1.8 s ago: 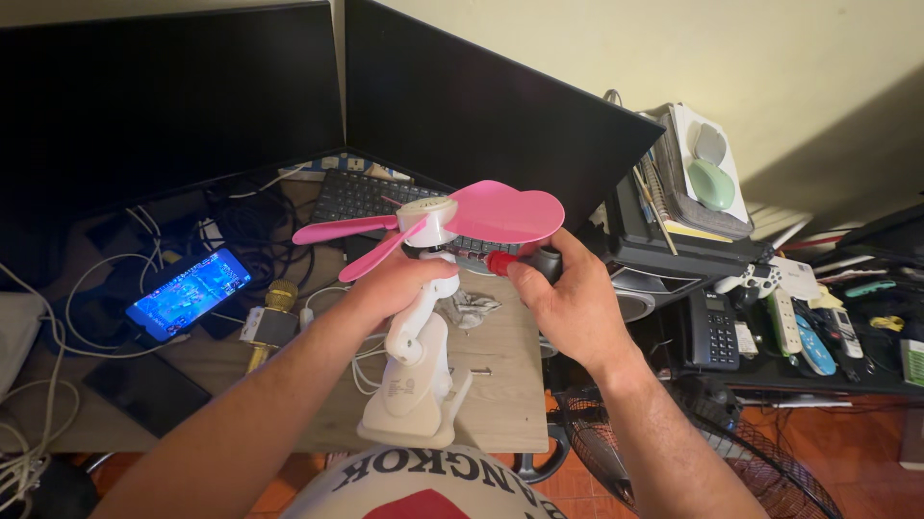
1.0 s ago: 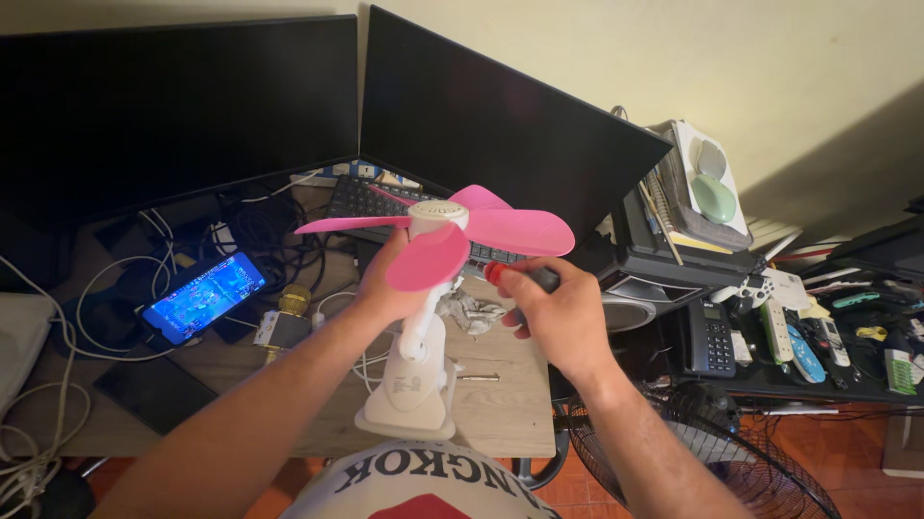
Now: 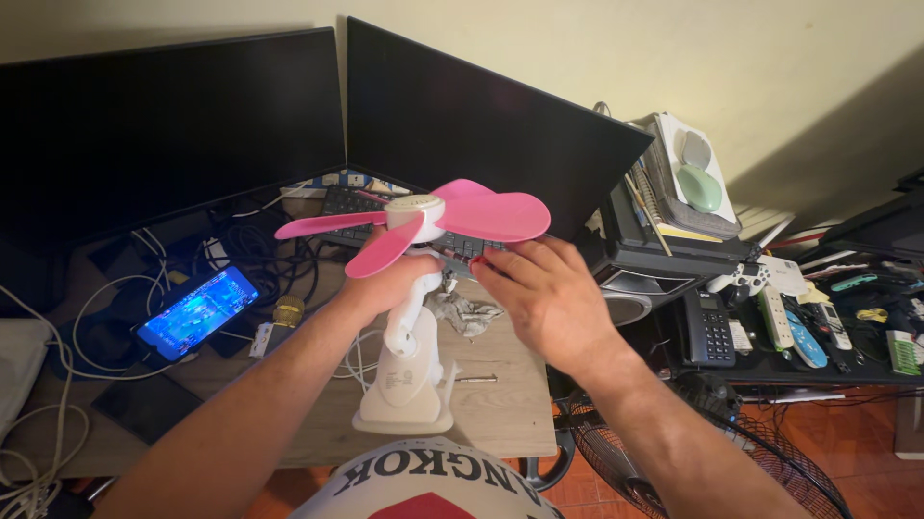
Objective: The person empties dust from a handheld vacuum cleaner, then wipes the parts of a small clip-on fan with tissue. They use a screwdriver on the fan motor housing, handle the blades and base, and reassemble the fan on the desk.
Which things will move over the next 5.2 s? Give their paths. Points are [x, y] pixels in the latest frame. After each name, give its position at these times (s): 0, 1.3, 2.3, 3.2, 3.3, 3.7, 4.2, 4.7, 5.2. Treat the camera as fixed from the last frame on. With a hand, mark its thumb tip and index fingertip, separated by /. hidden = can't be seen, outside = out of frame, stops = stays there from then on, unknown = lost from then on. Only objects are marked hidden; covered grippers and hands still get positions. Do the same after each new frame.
white clip-on fan with pink blades: [411, 293] [407, 306] [398, 327] [399, 329] [400, 327] [413, 332] [369, 341] [349, 332] [364, 313]
red and black handled screwdriver: [475, 267] [464, 292] [443, 298] [443, 296] [443, 296] [462, 336] [481, 354] [511, 368] [511, 368]
long metal bolt: [478, 379] [478, 379] [478, 379] [478, 379] [478, 379] [478, 379] [478, 379] [461, 379] [440, 254]
left hand: [438, 264]/[429, 220] [434, 276]/[428, 239] [413, 302]/[405, 268] [417, 274]/[424, 266] [417, 276]/[425, 268] [403, 289]/[416, 304] [367, 274]/[403, 289] [338, 259]/[379, 283] [350, 238]/[400, 257]
right hand: [511, 296]/[481, 267] [466, 300]/[479, 305] [448, 313]/[454, 308] [446, 303]/[454, 291] [446, 309]/[451, 294] [459, 348]/[463, 339] [481, 360]/[475, 353] [475, 398]/[470, 387] [459, 291]/[453, 280]

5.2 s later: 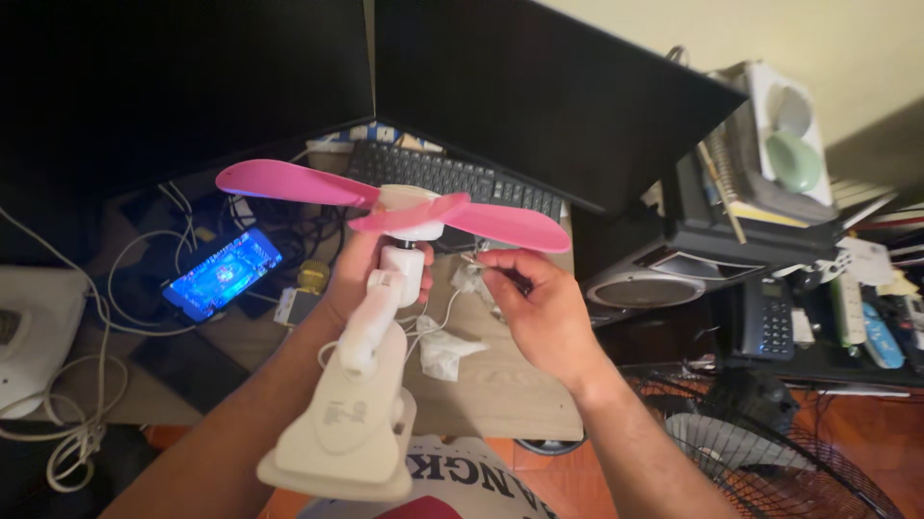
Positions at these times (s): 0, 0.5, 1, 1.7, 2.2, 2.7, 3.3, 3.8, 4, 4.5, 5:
white clip-on fan with pink blades: [387, 291] [407, 284] [418, 286] [410, 287] [419, 280] [420, 276] [423, 282] [420, 279] [421, 276] [422, 278] [429, 280]
left hand: [373, 209]/[427, 231] [396, 188]/[454, 210] [423, 196]/[451, 206] [418, 197]/[460, 224] [427, 196]/[450, 206] [432, 188]/[458, 203] [435, 194]/[460, 196] [435, 180]/[475, 213] [433, 177]/[474, 212] [445, 187]/[472, 211] [449, 197]/[472, 194]
right hand: [491, 278]/[484, 263] [482, 255]/[486, 255] [486, 255]/[487, 248] [490, 280]/[481, 262] [484, 255]/[479, 272] [487, 262]/[487, 247] [481, 260]/[487, 247] [488, 261]/[489, 248] [498, 264]/[483, 236] [477, 257]/[490, 267] [478, 250]/[484, 266]

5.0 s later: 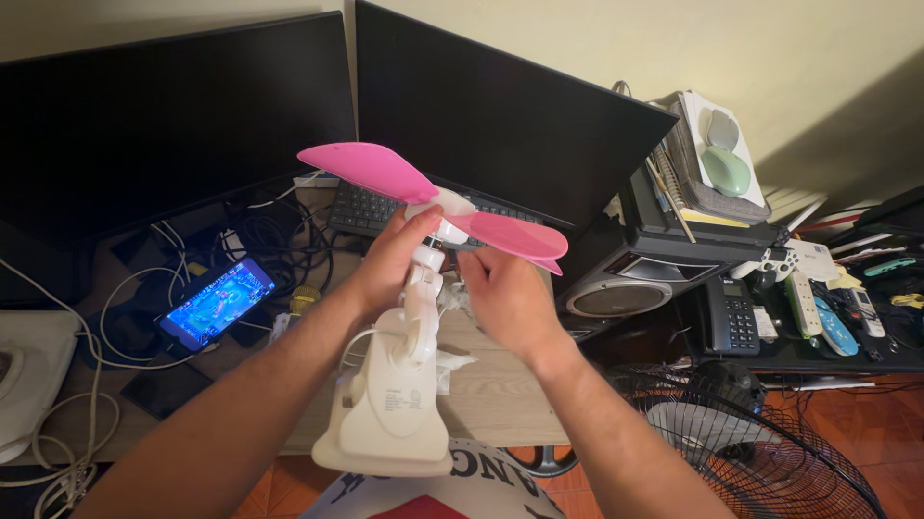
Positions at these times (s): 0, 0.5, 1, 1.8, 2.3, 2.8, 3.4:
white clip-on fan with pink blades: [419, 288] [417, 290] [418, 289] [378, 259] [384, 257] [397, 260] [400, 262]
long metal bolt: hidden hidden hidden [497, 270] [526, 208] [507, 203] [510, 209]
left hand: [432, 212]/[453, 209] [429, 208]/[453, 228] [428, 211]/[445, 210] [364, 169]/[432, 192] [369, 172]/[444, 195] [384, 173]/[457, 200] [390, 173]/[460, 200]
right hand: [461, 259]/[467, 273] [467, 269]/[465, 255] [460, 251]/[451, 250] [515, 280]/[489, 242] [488, 231]/[490, 234] [474, 212]/[482, 199] [481, 217]/[489, 203]

